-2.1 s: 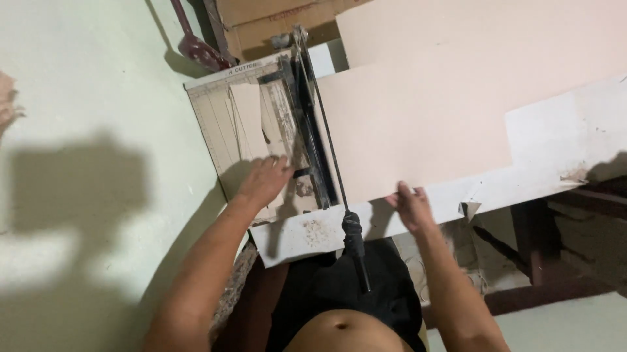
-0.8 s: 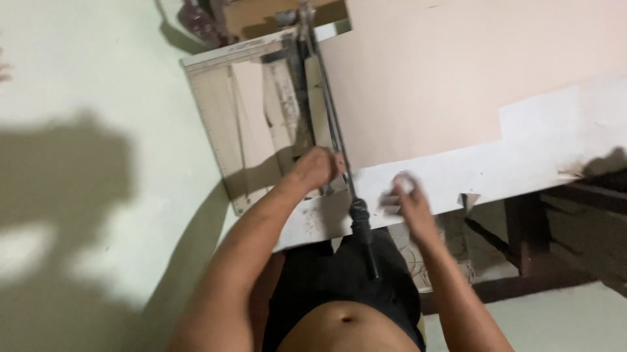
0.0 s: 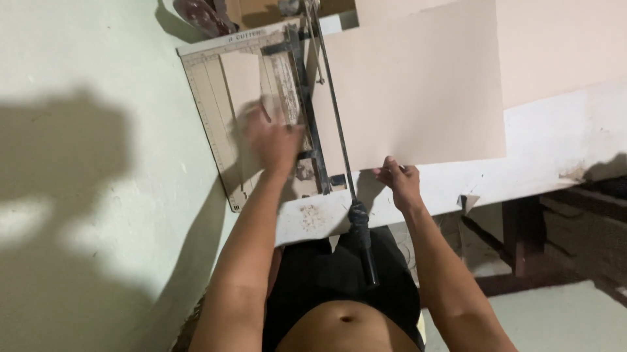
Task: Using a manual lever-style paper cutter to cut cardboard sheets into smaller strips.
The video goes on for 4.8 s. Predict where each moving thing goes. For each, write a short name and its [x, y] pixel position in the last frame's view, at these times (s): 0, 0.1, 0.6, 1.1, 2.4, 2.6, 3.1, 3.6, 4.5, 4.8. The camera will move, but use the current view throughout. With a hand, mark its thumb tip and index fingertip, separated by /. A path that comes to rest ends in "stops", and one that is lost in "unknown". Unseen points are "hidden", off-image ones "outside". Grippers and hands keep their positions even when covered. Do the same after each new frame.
black-handled cutter lever: [357, 207] [357, 207] [357, 207] [357, 207] [357, 207] [357, 207] [357, 207] [357, 207] [348, 194] [357, 205]
short beige cardboard sheet: [409, 90] [407, 89] [398, 93] [399, 93] [363, 93] [394, 121] [413, 111] [391, 96] [397, 92] [397, 92]
left hand: [293, 120]/[260, 96] [329, 137]/[312, 92] [323, 148]/[315, 100] [323, 153]/[314, 102] [322, 147]/[301, 104] [307, 134]/[286, 110] [304, 139]/[293, 111] [305, 143]/[295, 114] [323, 155]/[316, 105] [340, 163]/[331, 126]
right hand: [386, 157]/[381, 167] [384, 155]/[380, 165] [362, 159]/[355, 175] [342, 217]/[365, 179] [367, 163]/[366, 169] [396, 192]/[396, 196] [417, 177]/[418, 184] [385, 164]/[385, 173] [345, 216]/[353, 190] [357, 225]/[377, 189]

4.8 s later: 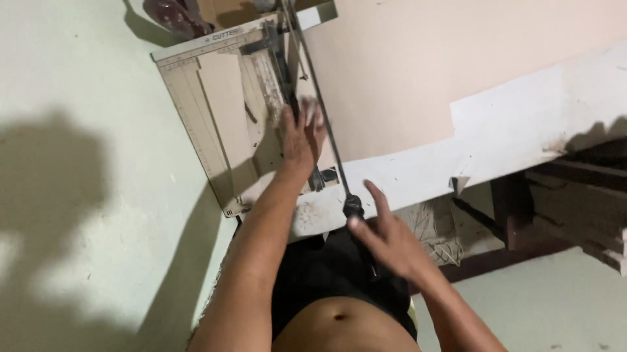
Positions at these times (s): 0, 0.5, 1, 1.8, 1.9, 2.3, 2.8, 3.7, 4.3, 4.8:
short beige cardboard sheet: [382, 84] [385, 103] [370, 90] [375, 89] [375, 89] [363, 107] [355, 95] [365, 85] [349, 99] [361, 95]
beige cardboard strip: [308, 96] [233, 119] [234, 117] [234, 117] [234, 117] hidden hidden hidden hidden hidden
beige cardboard strip: hidden hidden hidden [306, 105] [305, 113] [238, 116] [240, 121] [240, 121] hidden hidden
beige cardboard strip: hidden hidden hidden hidden hidden hidden hidden [274, 117] [239, 113] [239, 113]
left hand: [331, 161]/[318, 124] [258, 174]/[266, 169] [318, 157]/[303, 107] [323, 162]/[326, 146] [325, 167]/[325, 171] [277, 166]/[287, 148] [320, 161]/[303, 110] [297, 184]/[296, 189] [326, 159]/[309, 110] [320, 159]/[309, 109]
right hand: [353, 222]/[369, 184] [399, 158]/[401, 166] [369, 154]/[365, 169] [372, 214]/[369, 192] [386, 174]/[390, 167] [385, 167]/[388, 174] [358, 182]/[365, 175] [390, 150]/[397, 153] [372, 158]/[367, 167] [345, 222]/[356, 192]

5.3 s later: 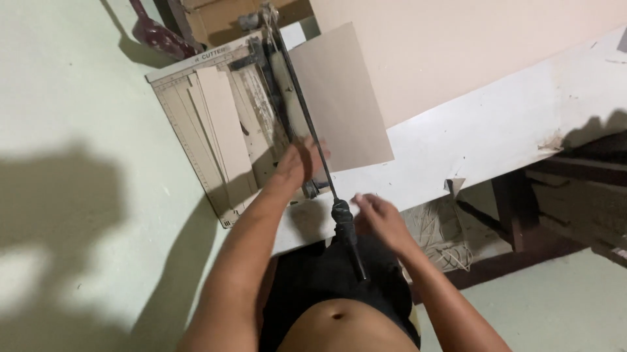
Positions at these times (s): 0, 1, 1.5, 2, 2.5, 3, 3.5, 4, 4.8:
short beige cardboard sheet: [343, 98] [321, 103] [331, 99] [328, 96] [323, 116] [315, 105] [314, 104] [317, 103] [322, 101]
beige cardboard strip: [294, 110] [224, 125] [224, 125] [224, 125] hidden hidden hidden hidden hidden
beige cardboard strip: hidden hidden [294, 111] [285, 134] [238, 133] [224, 131] [216, 118] stops
left hand: [313, 169]/[314, 153] [307, 162]/[291, 113] [308, 161]/[291, 113] [301, 179]/[297, 183] [259, 162]/[250, 138] [237, 148]/[207, 132] [301, 148]/[283, 111] [305, 159]/[286, 116] [305, 185]/[307, 182]
right hand: [356, 200]/[356, 196] [354, 160]/[368, 155] [335, 221]/[341, 193] [365, 152]/[381, 131] [365, 171]/[364, 148] [358, 159]/[354, 137] [358, 159]/[354, 137] [326, 237]/[342, 189] [340, 159]/[359, 151]

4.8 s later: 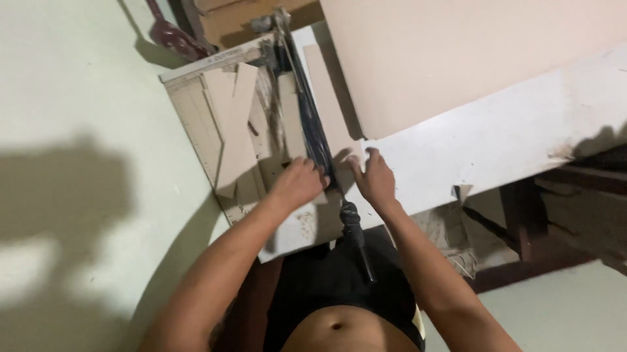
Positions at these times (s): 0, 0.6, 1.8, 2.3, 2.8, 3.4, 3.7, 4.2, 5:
short beige cardboard sheet: [331, 103] [326, 99] [315, 108] [323, 105] [323, 105] [324, 100] [310, 120] [308, 113] [308, 113]
beige cardboard strip: [294, 132] [236, 134] [227, 129] [227, 129] [227, 129] hidden hidden hidden hidden
beige cardboard strip: hidden hidden hidden [306, 113] [304, 121] [238, 129] [232, 128] stops
left hand: [312, 186]/[313, 183] [263, 163]/[218, 141] [315, 164]/[300, 119] [315, 165]/[300, 118] [320, 180]/[322, 178] [268, 180]/[281, 163] [299, 168]/[297, 146] [319, 156]/[303, 110] [315, 158]/[299, 113]
right hand: [347, 160]/[367, 153] [348, 155]/[349, 145] [342, 151]/[341, 138] [342, 221]/[350, 193] [354, 159]/[359, 157] [343, 150]/[350, 134] [339, 167]/[332, 150] [335, 154]/[326, 151] [341, 227]/[351, 194]

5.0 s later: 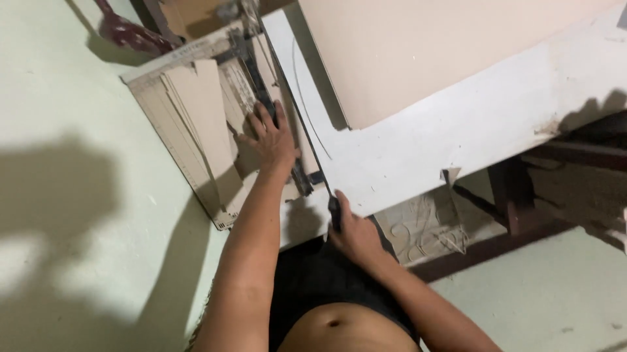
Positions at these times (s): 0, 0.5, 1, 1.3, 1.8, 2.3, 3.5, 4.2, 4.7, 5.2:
short beige cardboard sheet: [286, 106] [267, 141] [212, 129] [216, 130] [207, 134] stops
long beige cardboard sheet: [441, 44] [441, 44] [441, 44] [441, 44] outside outside outside [461, 60] [443, 60] [435, 71]
left hand: [298, 152]/[276, 106] [297, 189]/[300, 192] [243, 186]/[238, 164] [236, 158]/[193, 158] [361, 90]/[333, 69] [365, 87]/[335, 86] [486, 72]/[477, 67] [280, 196]/[273, 188] [299, 158]/[280, 122] [295, 162]/[277, 115]
right hand: [330, 225]/[338, 189] [325, 135]/[314, 117] [328, 150]/[326, 136] [408, 150]/[413, 142] [428, 75]/[433, 86] [435, 78]/[430, 84] [504, 63]/[489, 91] [381, 160]/[386, 169] [357, 149]/[354, 156] [319, 242]/[342, 192]

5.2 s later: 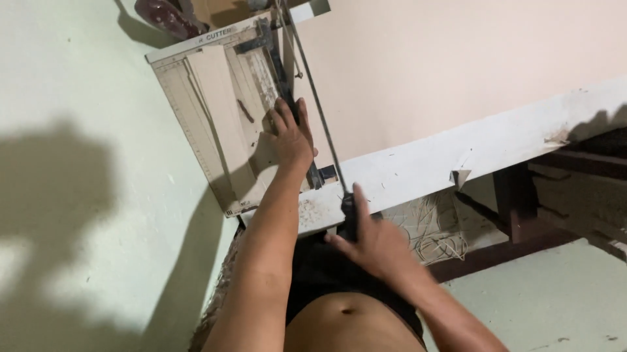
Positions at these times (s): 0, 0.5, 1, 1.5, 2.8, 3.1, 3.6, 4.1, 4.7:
long beige cardboard sheet: [460, 68] [458, 56] [471, 75] [468, 61] [470, 70] [472, 64] [475, 63] [465, 56] [463, 64]
beige cardboard strip: hidden [299, 100] [228, 116] [229, 109] hidden hidden hidden hidden hidden
beige cardboard strip: hidden hidden hidden hidden hidden hidden [307, 94] [275, 122] [229, 110]
left hand: [312, 152]/[298, 104] [290, 111]/[306, 110] [259, 178]/[267, 174] [318, 152]/[301, 104] [300, 154]/[298, 124] [322, 155]/[302, 104] [318, 153]/[304, 101] [306, 181]/[304, 188] [317, 152]/[301, 103]
right hand: [336, 228]/[360, 182] [361, 215]/[365, 187] [410, 156]/[414, 163] [373, 150]/[374, 163] [388, 148]/[389, 154] [380, 148]/[377, 159] [346, 217]/[353, 182] [407, 133]/[405, 142] [371, 153]/[370, 166]

